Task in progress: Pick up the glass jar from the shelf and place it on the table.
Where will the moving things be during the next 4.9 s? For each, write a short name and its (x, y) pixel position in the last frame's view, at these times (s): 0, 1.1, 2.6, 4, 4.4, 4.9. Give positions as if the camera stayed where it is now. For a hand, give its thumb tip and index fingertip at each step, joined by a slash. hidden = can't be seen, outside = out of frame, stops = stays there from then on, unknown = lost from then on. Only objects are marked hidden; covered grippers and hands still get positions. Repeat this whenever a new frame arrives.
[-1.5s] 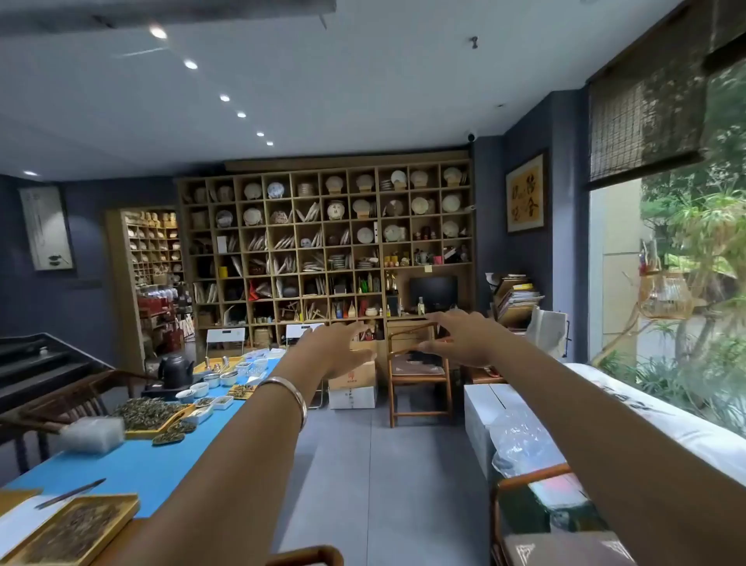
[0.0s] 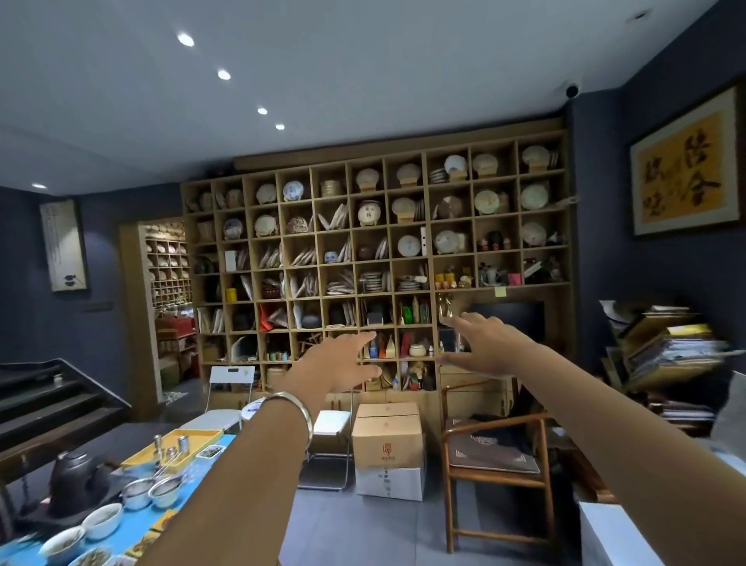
left hand: (381, 367)/(375, 328) (372, 303)/(369, 290) (366, 290)/(365, 283) (360, 285)/(357, 283) (365, 284)/(360, 282) (355, 286)/(351, 283)
right hand: (432, 357)/(441, 315) (391, 303)/(394, 289) (376, 287)/(379, 280) (359, 290)/(367, 288) (361, 290)/(368, 287) (350, 294)/(350, 288)

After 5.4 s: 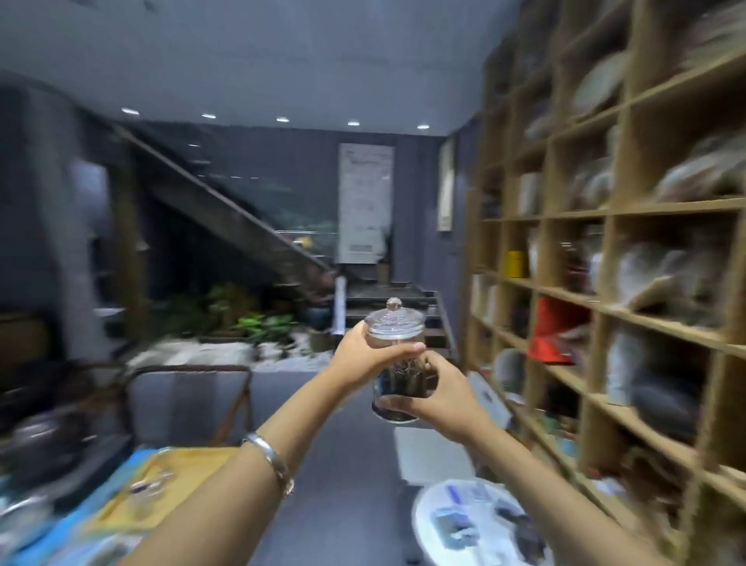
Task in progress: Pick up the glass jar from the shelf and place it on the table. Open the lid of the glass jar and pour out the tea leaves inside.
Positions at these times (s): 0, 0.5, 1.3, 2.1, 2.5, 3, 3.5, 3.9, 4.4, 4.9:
clear glass jar: (397, 373) outside hidden outside outside outside outside outside stops
round glass lid with knob: (395, 319) outside hidden outside outside outside outside outside outside outside
left hand: (422, 353)/(409, 326) outside outside outside outside outside outside outside outside outside
right hand: (382, 406)/(401, 370) outside unknown

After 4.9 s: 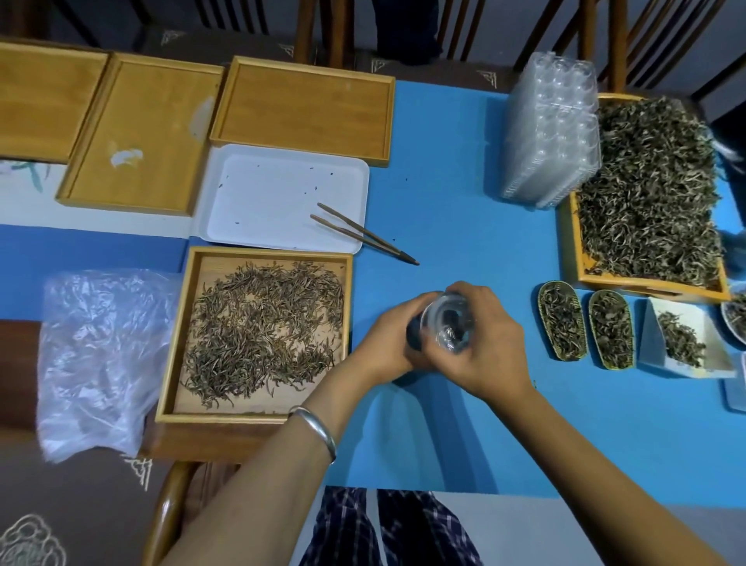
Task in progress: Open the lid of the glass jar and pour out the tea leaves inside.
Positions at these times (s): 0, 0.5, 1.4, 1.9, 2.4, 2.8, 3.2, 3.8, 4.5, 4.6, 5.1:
clear glass jar: (434, 330) (443, 331) (444, 327) (332, 316) (165, 300) (186, 271) (161, 262) (48, 324) (167, 337) (244, 327) (547, 309)
round glass lid with knob: (450, 324) (524, 338) (492, 352) stops
clear plastic bag: (107, 359) (107, 359) (107, 359) (107, 359) (126, 352) (170, 347) (119, 380) (121, 412) (127, 409) (177, 369) (430, 294)
left hand: (453, 355)/(455, 297) (459, 368)/(455, 299) (467, 360)/(454, 291) (365, 351)/(320, 251) (29, 302)/(30, 314) (106, 284)/(118, 270) (49, 300)/(51, 297) outside (133, 282)/(120, 287) (191, 253)/(200, 264) (448, 252)/(442, 236)
right hand: (428, 325)/(449, 289) (538, 319)/(504, 316) (499, 335)/(508, 306) (318, 367)/(329, 272) (132, 350)/(172, 248) (177, 316)/(185, 222) (139, 305)/(161, 218) (60, 384)/outside (167, 386)/(121, 255) (233, 373)/(216, 244) (514, 347)/(542, 237)

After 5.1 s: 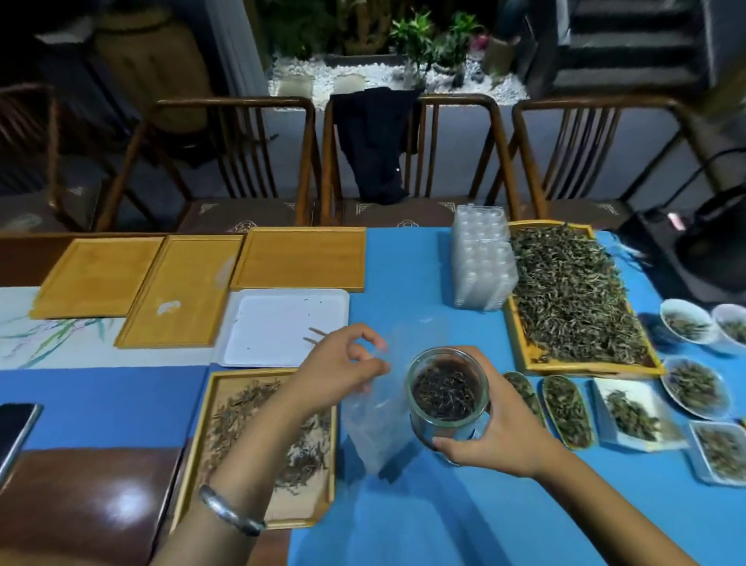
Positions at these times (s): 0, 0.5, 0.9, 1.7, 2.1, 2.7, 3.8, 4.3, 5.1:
clear glass jar: (445, 400) (501, 405) (525, 395) (487, 401) (483, 399) (471, 416) (464, 392) (457, 389) (463, 403)
clear plastic bag: (390, 394) (428, 398) (437, 402) (438, 406) (433, 412) (428, 428) (405, 413) (395, 414) (392, 410)
left hand: (386, 364)/(381, 353) (402, 366)/(397, 369) (426, 383)/(418, 387) (435, 377)/(427, 389) (436, 375)/(428, 387) (433, 380)/(426, 393) (395, 370)/(394, 384) (382, 372)/(382, 384) (374, 363)/(374, 380)
right hand: (430, 430)/(432, 352) (498, 439)/(499, 367) (510, 430)/(517, 346) (480, 438)/(480, 376) (475, 438)/(478, 382) (465, 452)/(474, 402) (423, 421)/(453, 399) (410, 400)/(432, 396) (453, 432)/(444, 369)

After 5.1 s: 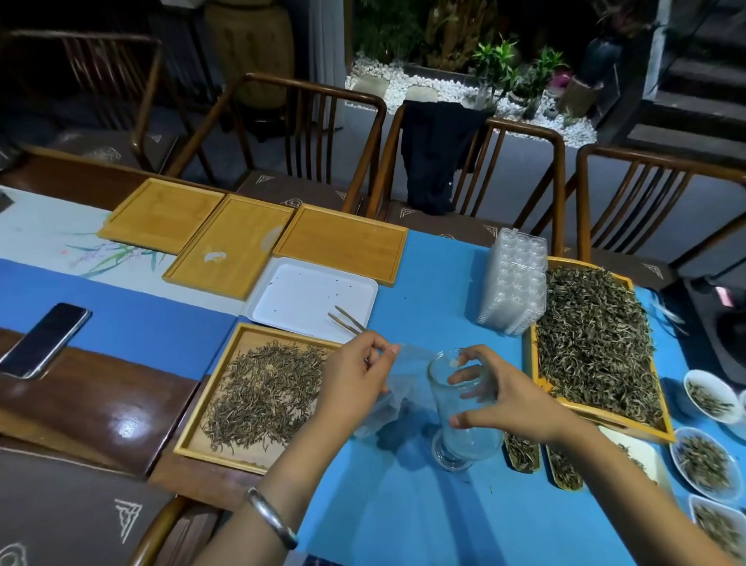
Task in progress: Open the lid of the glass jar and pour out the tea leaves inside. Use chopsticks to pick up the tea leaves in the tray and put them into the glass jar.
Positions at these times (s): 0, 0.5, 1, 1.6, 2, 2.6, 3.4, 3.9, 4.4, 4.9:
clear glass jar: (465, 405) (461, 400) (397, 413) stops
clear plastic bag: (399, 391) (387, 373) (323, 376) (231, 350) (98, 354) (115, 337) (133, 321) stops
square wooden tray of tea leaves: (268, 397) (268, 397) (268, 397) (268, 397) (268, 397) (268, 397) (268, 397) (268, 397) (268, 398) (235, 383)
left hand: (392, 344)/(389, 359) (361, 324)/(360, 340) (298, 327)/(298, 345) (185, 287)/(193, 308) (70, 288)/(80, 309) (123, 352)/(118, 341) (108, 329)/(79, 317) (201, 390)/(203, 376) (212, 397)/(212, 379) (163, 370)/(167, 356)
right hand: (451, 424)/(455, 367) (445, 425)/(466, 365) (385, 439)/(397, 390) (251, 389)/(321, 304) (92, 332)/(104, 277) (97, 285)/(127, 288) (188, 329)/(207, 320) (334, 424)/(339, 416) (323, 411)/(328, 425) (304, 394)/(314, 406)

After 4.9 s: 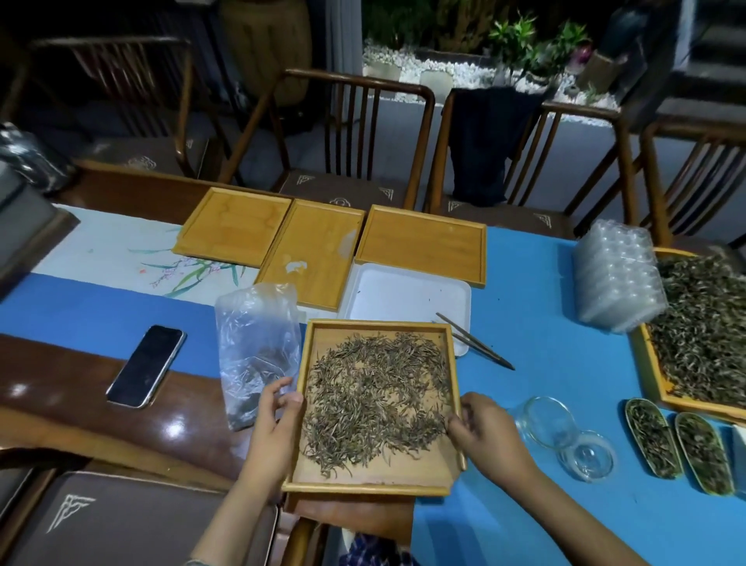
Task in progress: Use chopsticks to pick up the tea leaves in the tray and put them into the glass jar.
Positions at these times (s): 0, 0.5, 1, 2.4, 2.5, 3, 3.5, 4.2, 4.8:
square wooden tray of tea leaves: (375, 405) (349, 358) (327, 329) (474, 353) (469, 349) (464, 353) (462, 347) stops
wooden chopstick tongs: (476, 342) (476, 342) (455, 328) (569, 395) (570, 393) (578, 407) (561, 417) (574, 433) (587, 441)
left hand: (297, 394)/(295, 379) (271, 341)/(271, 339) (247, 309)/(253, 309) (412, 330)/(406, 329) (408, 329)/(402, 327) (403, 324)/(395, 320) (402, 319)/(393, 314) (402, 317)/(397, 307) (403, 316)/(396, 307)
right hand: (451, 412)/(466, 426) (437, 334)/(440, 349) (461, 337)/(468, 329) (591, 412)/(592, 399) (589, 409)/(591, 396) (598, 432)/(599, 416) (590, 444)/(580, 422) (608, 470)/(598, 443) (630, 472)/(617, 460)

